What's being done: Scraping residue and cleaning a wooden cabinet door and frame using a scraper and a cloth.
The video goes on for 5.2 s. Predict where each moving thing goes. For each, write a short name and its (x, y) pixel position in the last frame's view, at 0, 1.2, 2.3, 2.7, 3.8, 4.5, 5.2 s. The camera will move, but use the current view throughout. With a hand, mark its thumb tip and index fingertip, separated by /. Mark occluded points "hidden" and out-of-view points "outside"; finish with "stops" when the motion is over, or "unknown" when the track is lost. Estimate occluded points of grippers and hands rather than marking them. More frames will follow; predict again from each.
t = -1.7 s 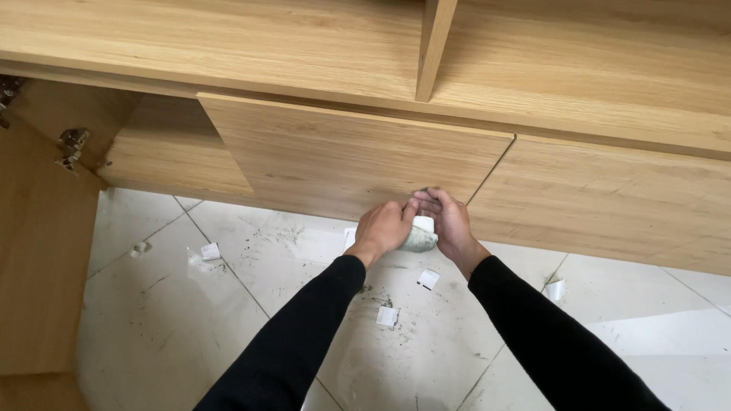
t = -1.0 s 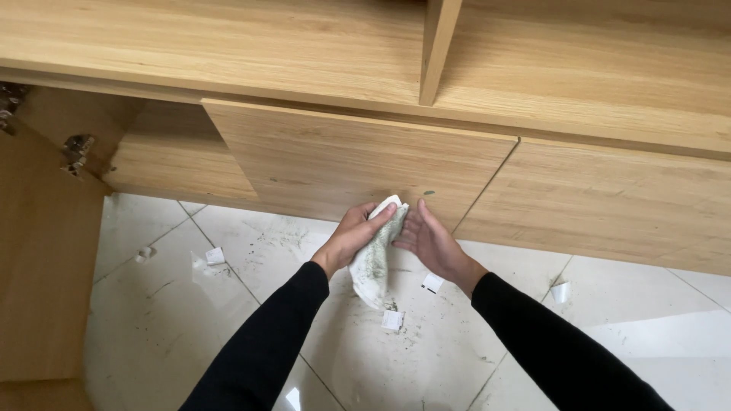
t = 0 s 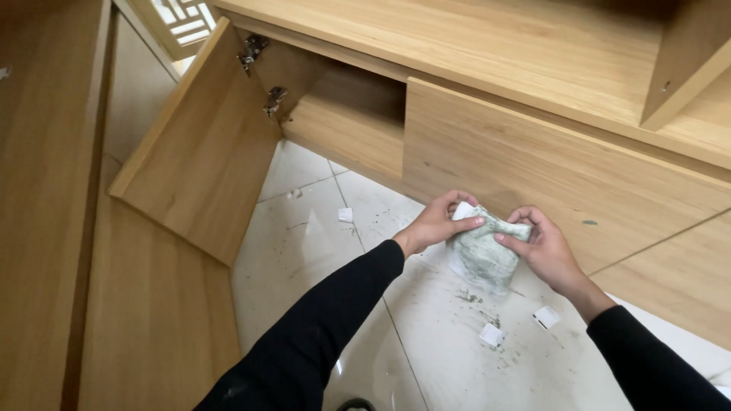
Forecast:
stained white-green cloth: (487, 249) (497, 231) outside (721, 206) (686, 193) (476, 112) outside
left hand: (486, 221)/(478, 203) (484, 210)/(471, 185) (505, 214)/(505, 214) (487, 218)/(488, 222) (477, 235)/(481, 239) (471, 226)/(473, 228) (450, 232)/(451, 235)
right hand: (497, 238)/(510, 218) (527, 226)/(534, 196) outside (661, 209)/(687, 183) (650, 212)/(647, 174) (442, 121)/(438, 97) outside

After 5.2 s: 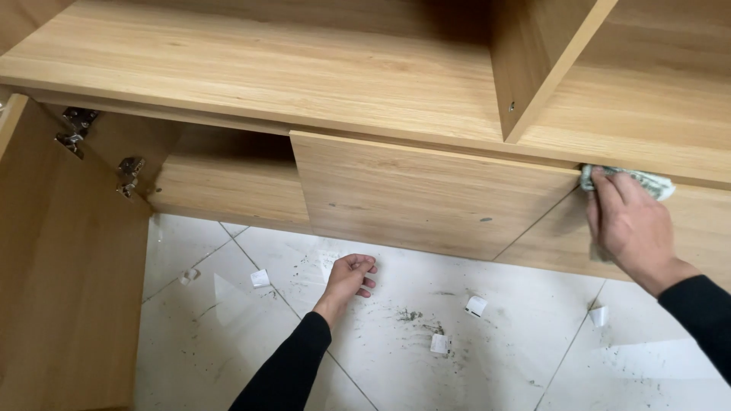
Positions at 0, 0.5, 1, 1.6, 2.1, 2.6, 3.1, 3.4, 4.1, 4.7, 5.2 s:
stained white-green cloth: (628, 185) (384, 158) (511, 173) (513, 201) (483, 326) (434, 324) (351, 342) (342, 345) (355, 310) (366, 314) (375, 319)
green utility knife: hidden hidden hidden hidden hidden (520, 283) (450, 300) (447, 297) (507, 260) (537, 261) (525, 244)
left hand: (372, 261)/(374, 262) (379, 259)/(382, 259) (293, 189)/(286, 176) (311, 177)/(282, 163) (496, 309)/(488, 305) (447, 303)/(442, 306) (397, 306)/(369, 302) (385, 308)/(360, 301) (389, 278)/(370, 276) (400, 285)/(381, 283) (406, 289)/(388, 286)
right hand: (592, 194)/(593, 173) (351, 163)/(348, 143) (484, 184)/(483, 162) (498, 220)/(490, 194) (509, 307)/(501, 279) outside/(593, 383) (425, 311)/(423, 300) (438, 315)/(432, 286) (511, 272)/(495, 279) (521, 274)/(512, 261) (520, 251)/(526, 259)

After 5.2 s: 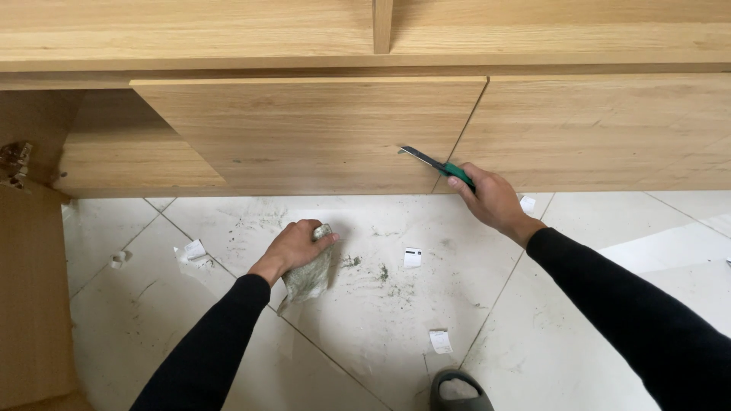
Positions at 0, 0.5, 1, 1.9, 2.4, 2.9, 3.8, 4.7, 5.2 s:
stained white-green cloth: (308, 271) (311, 268) (323, 261) (356, 211) (373, 196) (388, 183) (375, 187) (334, 180) (344, 173)
green utility knife: (448, 170) (446, 164) (445, 160) (431, 180) (441, 160) (450, 146) (451, 148) (442, 159) (435, 164)
left hand: (335, 236)/(322, 235) (341, 234)/(328, 233) (353, 229)/(339, 229) (370, 191)/(370, 155) (385, 170)/(375, 163) (395, 155)/(382, 157) (395, 150)/(379, 153) (394, 141)/(387, 149) (367, 129)/(338, 144)
right hand: (451, 178)/(460, 186) (441, 170)/(458, 174) (435, 165)/(457, 180) (439, 189)/(452, 193) (444, 169)/(463, 172) (449, 157)/(468, 149) (449, 160)/(468, 151) (438, 173)/(455, 175) (427, 175)/(446, 183)

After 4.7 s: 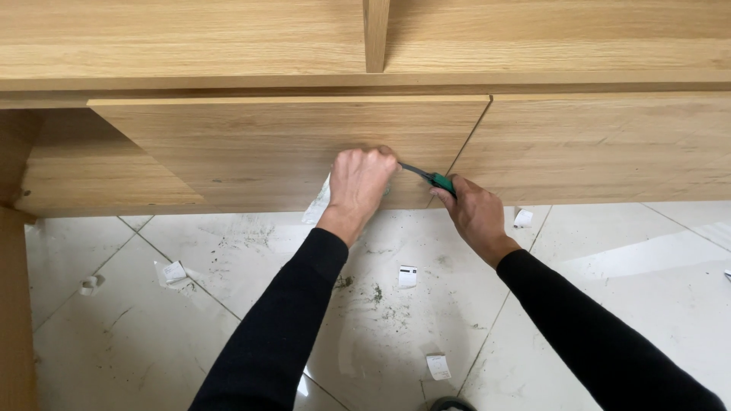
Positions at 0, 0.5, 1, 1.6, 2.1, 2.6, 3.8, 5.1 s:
stained white-green cloth: (323, 203) (334, 196) stops
green utility knife: (439, 180) (431, 185) (434, 183) (428, 186) (431, 187) (433, 185) (429, 186) (435, 215)
left hand: (387, 160)/(380, 168) (358, 150)/(327, 165) stops
right hand: (433, 192)/(452, 193) (422, 194)/(442, 202) (428, 195)/(450, 198) (419, 198)/(438, 205) (420, 199)/(441, 203) (425, 197)/(447, 198) (422, 197)/(443, 202) (431, 226)/(452, 228)

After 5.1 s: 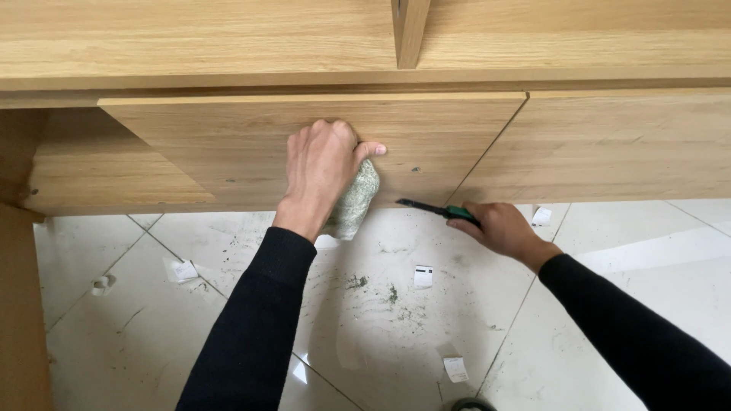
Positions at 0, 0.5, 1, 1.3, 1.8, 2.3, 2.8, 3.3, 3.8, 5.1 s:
green utility knife: (453, 212) (465, 184) (460, 185) (466, 186) (473, 179) (474, 175) (469, 173) (466, 172) (478, 171) (484, 181)
right hand: (449, 224)/(471, 226) (461, 193)/(470, 189) (450, 189)/(468, 198) (453, 190)/(475, 199) (465, 187)/(490, 193) (473, 185)/(496, 187) (471, 180)/(495, 183) (467, 185)/(492, 184) (478, 177)/(502, 176) (479, 188)/(508, 192)

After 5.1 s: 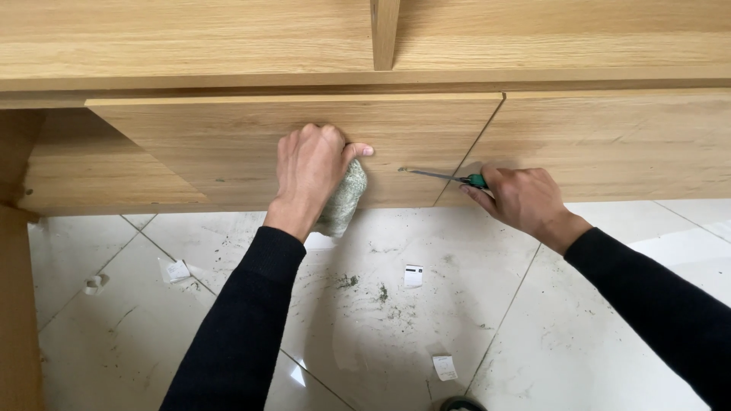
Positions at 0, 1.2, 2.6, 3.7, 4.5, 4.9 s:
stained white-green cloth: (344, 200) (345, 199) (413, 210) (410, 216) (412, 206) (405, 209)
green utility knife: (473, 180) (443, 217) (488, 276) (489, 259) (508, 243) (514, 235)
left hand: (366, 146)/(338, 160) (367, 148)/(339, 163) (404, 174)/(406, 183) (409, 171)/(407, 178) (398, 166)/(403, 177) (396, 168)/(387, 175)
right hand: (467, 188)/(496, 191) (441, 225)/(464, 226) (490, 285)/(507, 283) (487, 269)/(504, 271) (505, 254)/(525, 263) (508, 245)/(531, 259)

